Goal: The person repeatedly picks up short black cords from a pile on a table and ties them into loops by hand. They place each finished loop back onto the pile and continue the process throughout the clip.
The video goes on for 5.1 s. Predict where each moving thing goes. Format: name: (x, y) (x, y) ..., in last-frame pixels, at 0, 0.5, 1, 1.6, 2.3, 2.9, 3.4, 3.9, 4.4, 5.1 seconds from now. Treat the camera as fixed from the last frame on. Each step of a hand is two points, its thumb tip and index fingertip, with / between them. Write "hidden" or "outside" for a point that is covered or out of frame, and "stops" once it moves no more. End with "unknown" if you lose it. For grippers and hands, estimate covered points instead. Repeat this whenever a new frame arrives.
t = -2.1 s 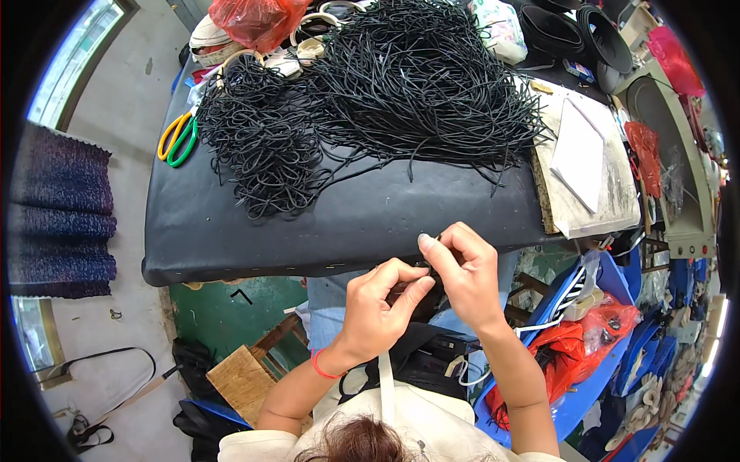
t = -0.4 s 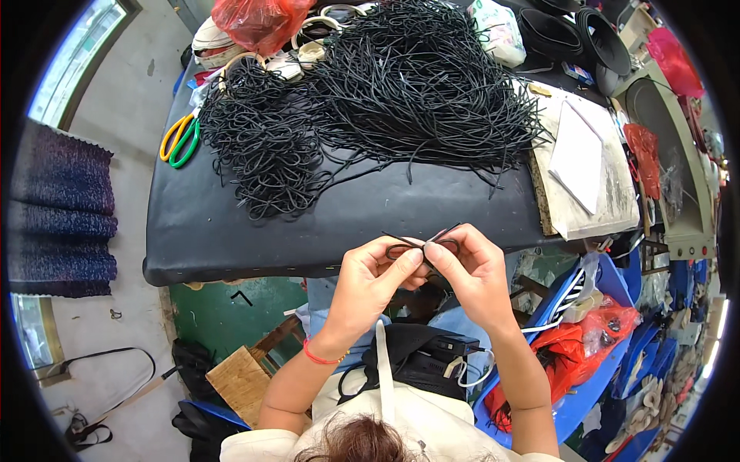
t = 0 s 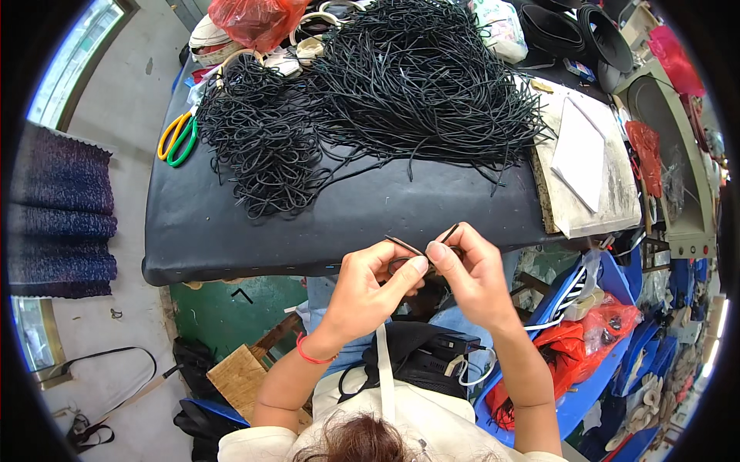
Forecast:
short black cord: hidden hidden (422, 168) (391, 203) (379, 225) (416, 241) (403, 227) (409, 230) (416, 257) (420, 251)
left hand: (421, 262)/(422, 263) (247, 134)/(235, 136) (400, 177)/(412, 161) (393, 211)/(404, 202) (371, 204)/(382, 202) (401, 246)/(410, 234) (393, 233)/(402, 218) (404, 241)/(386, 216) (420, 273)/(409, 220) (423, 266)/(418, 254)
right hand: (431, 248)/(438, 252) (440, 134)/(449, 132) (437, 181)/(438, 167) (416, 215)/(409, 199) (430, 231)/(430, 217) (433, 233)/(431, 220) (416, 259)/(401, 250) (413, 233)/(428, 229) (423, 225)/(419, 231) (423, 232)/(435, 255)

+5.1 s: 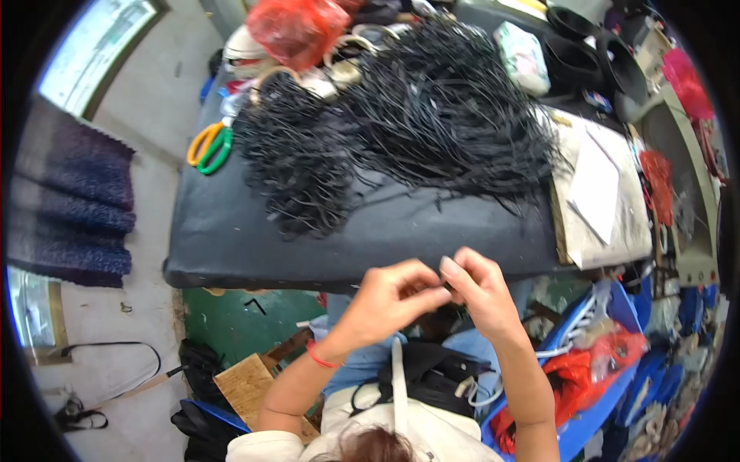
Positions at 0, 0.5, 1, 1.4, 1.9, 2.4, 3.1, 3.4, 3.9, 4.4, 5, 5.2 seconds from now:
short black cord: (444, 281) (455, 272) (441, 281) (446, 287) (443, 278) (438, 278) (449, 290) (453, 293) (450, 277) (445, 290) (453, 296) (453, 291)
left hand: (446, 294)/(442, 283) (449, 282)/(449, 274) (436, 289)/(438, 284) (442, 294)/(445, 290) (439, 284)/(440, 281) (433, 278)/(438, 282) (445, 289)/(452, 291) (448, 292)/(456, 292) (442, 281)/(446, 276) (442, 294)/(441, 297) (446, 305)/(447, 297) (444, 304)/(445, 296)
right hand: (449, 263)/(457, 285) (463, 247)/(469, 265) (450, 287)/(445, 281) (457, 270)/(450, 277) (452, 280)/(449, 278) (453, 288)/(444, 280) (465, 266)/(453, 275) (469, 259)/(454, 270) (457, 289)/(455, 282) (459, 299)/(451, 291) (460, 283)/(460, 297) (461, 274)/(465, 293)

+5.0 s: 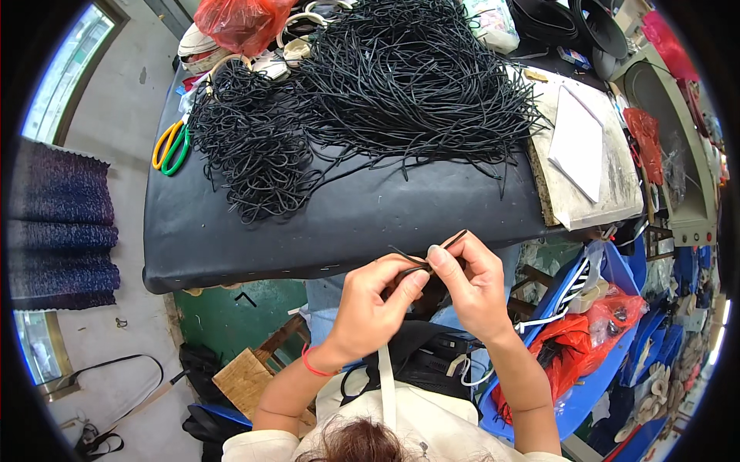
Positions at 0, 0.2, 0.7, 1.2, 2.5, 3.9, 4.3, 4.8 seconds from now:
short black cord: (427, 266) (427, 260) (414, 235) (410, 234) hidden hidden hidden hidden
short black cord: hidden hidden hidden hidden hidden (415, 174) (428, 210) (389, 208)
left hand: (421, 277)/(421, 268) (419, 275)/(419, 267) (370, 213)/(404, 226) (391, 230)/(401, 222) (252, 136)/(229, 120) (265, 142)/(266, 106) (388, 240)/(398, 229) (381, 217)/(392, 204)
right hand: (432, 251)/(436, 266) (434, 240)/(441, 261) (470, 208)/(430, 227) (445, 223)/(426, 228) (437, 150)/(436, 142) (437, 183)/(426, 158) (468, 198)/(467, 174) (415, 225)/(411, 208)

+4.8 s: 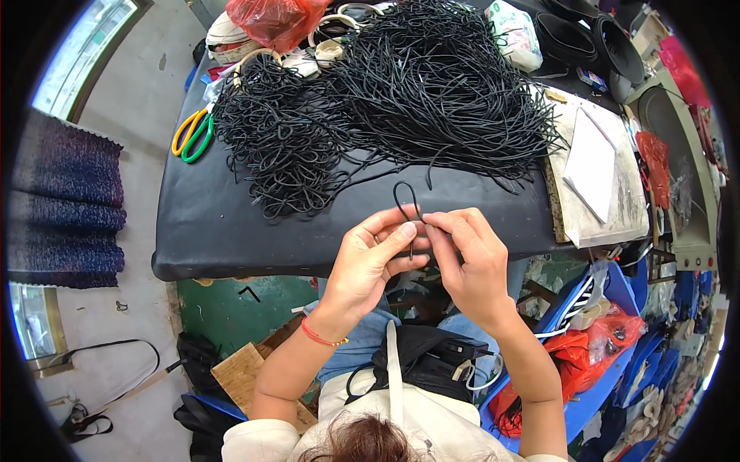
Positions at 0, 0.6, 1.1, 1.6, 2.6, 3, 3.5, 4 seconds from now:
short black cord: (414, 215) (418, 217) (423, 235) (420, 243) (425, 243) (426, 242) (413, 242) (426, 262)
left hand: (405, 222)/(416, 211) (409, 223)/(419, 216) (412, 241)/(423, 236) (411, 244)/(421, 244) (414, 249)/(422, 235) (416, 246)/(421, 232) (419, 256)/(406, 227) (431, 272)/(427, 245)
right hand: (438, 232)/(435, 216) (436, 242)/(433, 226) (445, 245)/(440, 229) (443, 260)/(436, 241) (438, 256)/(431, 245) (432, 270)/(423, 256) (427, 244)/(439, 244) (435, 239)/(433, 243)

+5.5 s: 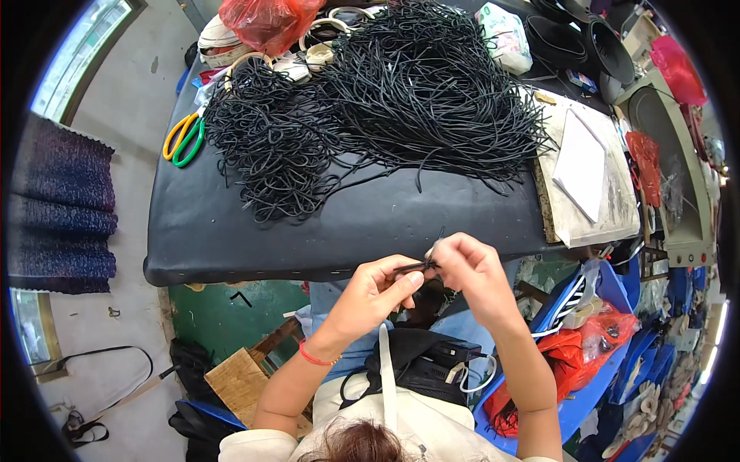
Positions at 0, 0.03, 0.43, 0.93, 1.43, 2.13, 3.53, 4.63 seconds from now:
short black cord: (427, 264) (427, 266) (424, 243) (436, 263) (426, 244) (436, 264) (427, 242) hidden
left hand: (420, 278)/(429, 273) (421, 278)/(429, 272) (425, 250)/(434, 239) (433, 268)/(444, 274) (415, 248)/(424, 240) (430, 268)/(431, 268) (418, 248)/(421, 241) (410, 194)/(423, 169)
right hand: (438, 245)/(433, 257) (439, 245)/(434, 257) (450, 244)/(444, 251) (445, 235)/(431, 254) (456, 244)/(447, 236) (440, 254)/(432, 261) (437, 252)/(429, 247) (457, 204)/(456, 191)

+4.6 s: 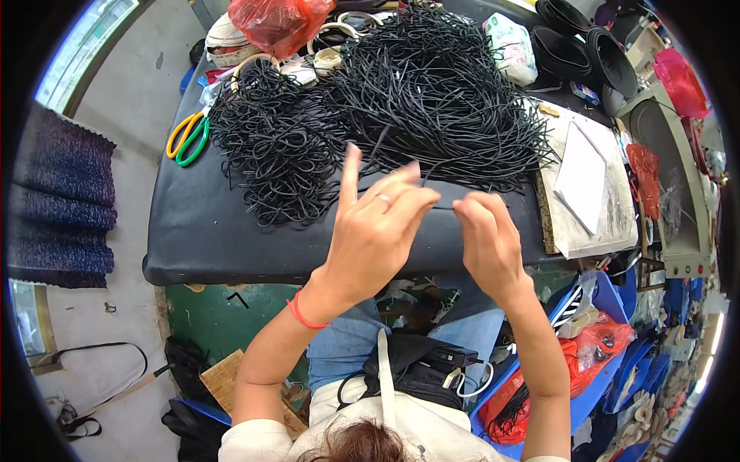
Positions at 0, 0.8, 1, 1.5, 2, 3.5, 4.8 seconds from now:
short black cord: (444, 209) (442, 254) (412, 235) (404, 235) (387, 246) (426, 250) (413, 278)
left hand: (416, 203)/(430, 179) (404, 268)/(412, 269) (415, 252)/(422, 249) (402, 241)/(411, 238) (382, 228)/(396, 229) (416, 263)/(417, 248) (408, 293)/(409, 287)
right hand: (461, 214)/(461, 201) (482, 233)/(487, 220) (445, 230)/(447, 218) (424, 248)/(422, 233) (440, 256)/(442, 244) (428, 264)/(431, 259) (421, 286)/(425, 275)

